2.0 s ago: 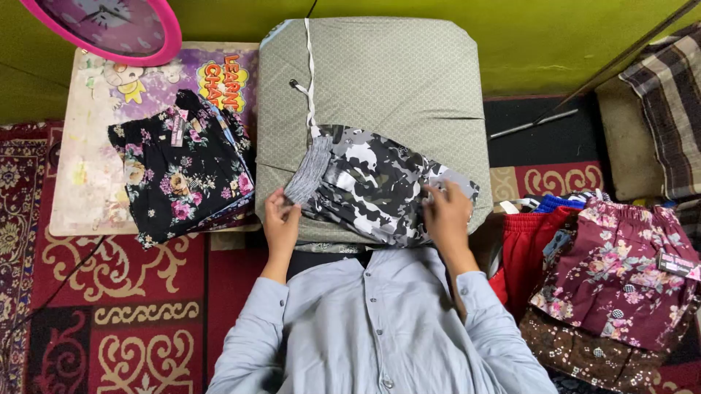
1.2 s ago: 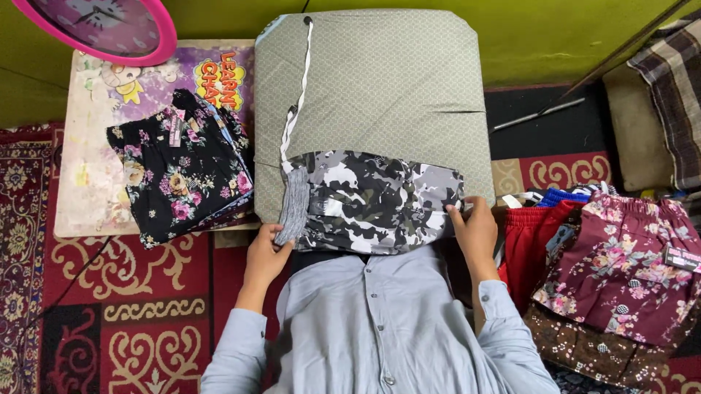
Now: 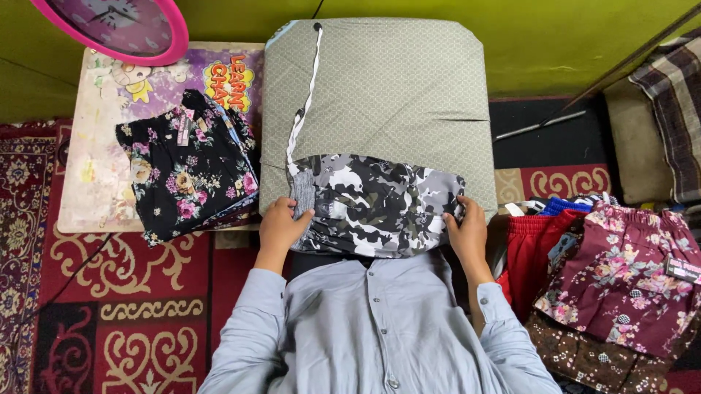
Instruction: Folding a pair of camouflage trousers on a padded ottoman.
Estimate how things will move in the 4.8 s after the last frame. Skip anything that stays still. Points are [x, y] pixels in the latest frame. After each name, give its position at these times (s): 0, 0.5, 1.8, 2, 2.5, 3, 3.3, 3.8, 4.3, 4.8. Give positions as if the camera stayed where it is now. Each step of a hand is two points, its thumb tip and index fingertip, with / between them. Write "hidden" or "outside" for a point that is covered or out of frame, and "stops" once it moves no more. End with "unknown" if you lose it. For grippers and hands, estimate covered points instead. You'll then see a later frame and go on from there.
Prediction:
camouflage trousers with white drawstring: [378, 206] [376, 187] [367, 151] [366, 164] [368, 166] [364, 166] [365, 164] [364, 166] stops
left hand: [311, 213]/[294, 206] [309, 172]/[297, 169] [309, 205]/[289, 195] [307, 220]/[289, 209] [348, 199]/[346, 174] [360, 221]/[345, 174] [356, 223]/[346, 173] stops
right hand: [445, 214]/[460, 196] [459, 173]/[463, 164] [462, 201]/[460, 185] [458, 217]/[457, 200] [453, 152]/[461, 158] [454, 160]/[454, 147] [343, 218]/[346, 187] [404, 195]/[432, 167] [397, 184]/[411, 153] [396, 183]/[410, 155]

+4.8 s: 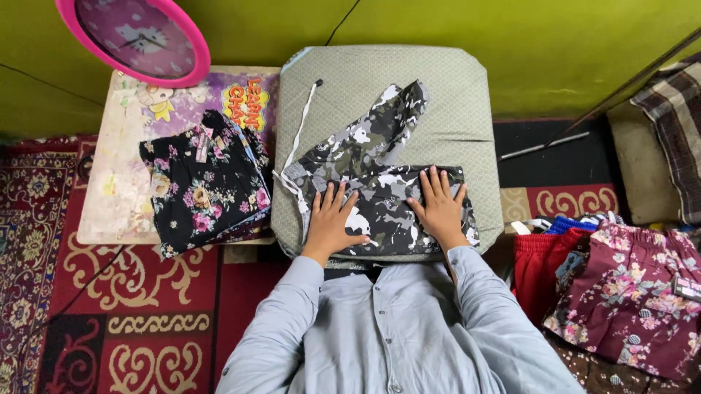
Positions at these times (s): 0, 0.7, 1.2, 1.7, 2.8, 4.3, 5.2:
camouflage trousers with white drawstring: [372, 184] [373, 176] [393, 190] [395, 205] [392, 198] [397, 221] [393, 226]
left hand: [370, 242]/[356, 192] [332, 184]/[316, 175] [346, 240]/[357, 221] [326, 245]/[339, 234] [341, 196]/[323, 170] [360, 243]/[357, 240] [339, 193]/[337, 178]
right hand: [407, 200]/[421, 173] [412, 114]/[436, 91] [439, 136]/[462, 106] [447, 206]/[443, 191] [442, 172]/[460, 153] [471, 229]/[474, 219] [458, 174]/[452, 166]

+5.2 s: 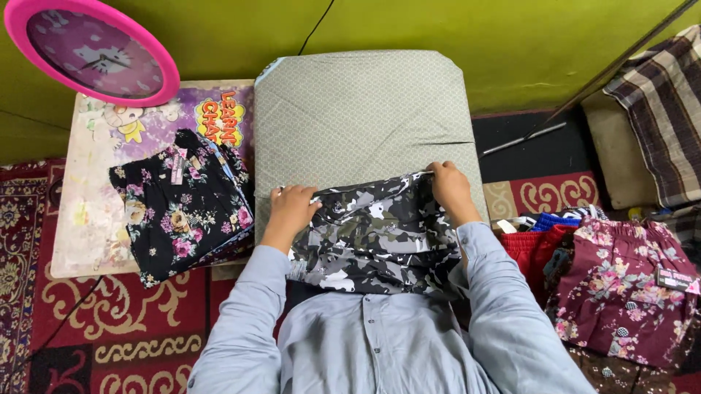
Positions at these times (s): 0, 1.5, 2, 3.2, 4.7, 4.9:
camouflage trousers with white drawstring: [375, 235] [372, 222] [369, 221] [370, 247] [359, 184] [359, 192]
left hand: [317, 206]/[315, 190] [349, 219]/[327, 182] [349, 220]/[327, 182] [294, 218]/[294, 196] [301, 249]/[306, 242] [308, 265]/[305, 254]
right hand: [436, 178]/[430, 171] [395, 193]/[411, 165] [349, 205]/[361, 171] [401, 268]/[406, 240] [446, 244]/[447, 240] [447, 249]/[447, 248]

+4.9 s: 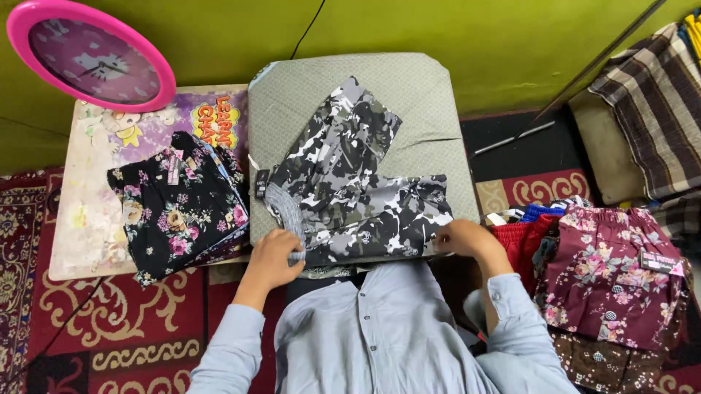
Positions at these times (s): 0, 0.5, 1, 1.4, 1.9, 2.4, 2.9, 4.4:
camouflage trousers with white drawstring: [350, 192] [351, 193] [352, 193] [351, 193] [352, 196] [349, 191] [344, 195] [355, 227]
left hand: [302, 264]/[298, 253] [345, 239]/[333, 202] [347, 245]/[334, 203] [350, 265]/[342, 257] [350, 270]/[340, 266] [351, 243]/[334, 198] [353, 281]/[349, 249] [340, 231]/[317, 183]
right hand: [438, 246]/[438, 245] [349, 242]/[352, 210] [405, 222]/[419, 198] [446, 220]/[455, 214] [454, 241]/[460, 225] [349, 235]/[355, 199] [391, 180]/[386, 169] [377, 198]/[391, 171]

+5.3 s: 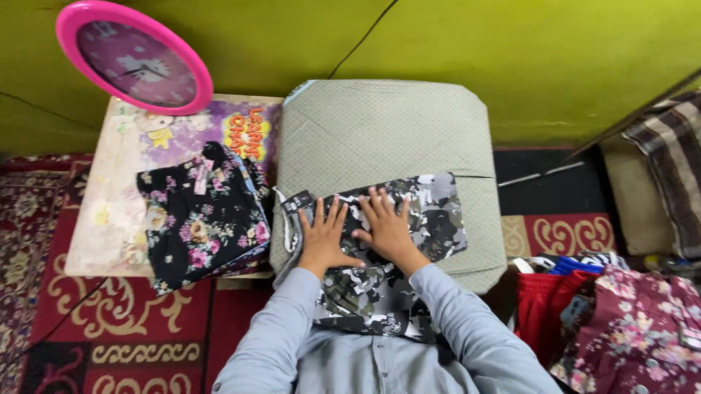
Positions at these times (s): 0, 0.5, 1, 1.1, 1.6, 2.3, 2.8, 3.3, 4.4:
camouflage trousers with white drawstring: [378, 254] [373, 260] [373, 275] [371, 275] [418, 120] [381, 208] [386, 213] [379, 213] [379, 215]
left hand: [364, 268]/[346, 205] [364, 269]/[347, 205] [315, 232]/[315, 208] [309, 233]/[312, 218] [280, 143]/[282, 143] [326, 273]/[329, 261] [374, 257]/[361, 219] stops
right hand: [351, 233]/[361, 198] [421, 188]/[421, 176] [408, 289]/[416, 270] [410, 286]/[412, 272] [516, 152]/[510, 132] [464, 286]/[460, 274] [370, 256]/[378, 223] [417, 241]/[431, 213] [416, 242]/[430, 215]

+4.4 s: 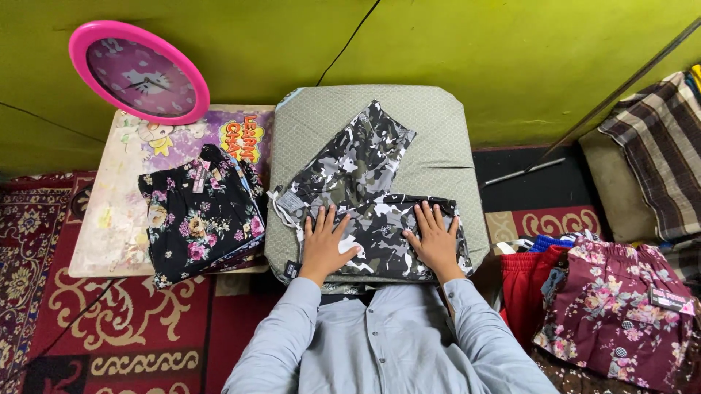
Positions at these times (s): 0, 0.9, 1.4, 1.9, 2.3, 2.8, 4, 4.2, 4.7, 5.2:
camouflage trousers with white drawstring: [367, 208] [367, 224] [362, 218] [362, 215] [361, 213] [362, 216] [385, 238] [389, 240] [383, 174] [376, 176]
left hand: [361, 246]/[349, 214] [355, 270]/[343, 235] [338, 219]/[316, 192] [338, 215]/[316, 189] [337, 213]/[315, 187] [335, 213]/[315, 188] [318, 231]/[320, 216] [322, 233]/[323, 219] [307, 168]/[308, 155] [327, 235]/[331, 224]
right hand: [404, 233]/[415, 207] [409, 256]/[416, 237] [358, 205]/[364, 175] [338, 210]/[337, 173] [363, 166]/[370, 141] [375, 144]/[363, 134] [442, 231]/[442, 219] [440, 237]/[442, 220] [456, 165]/[458, 153] [464, 223]/[468, 219]

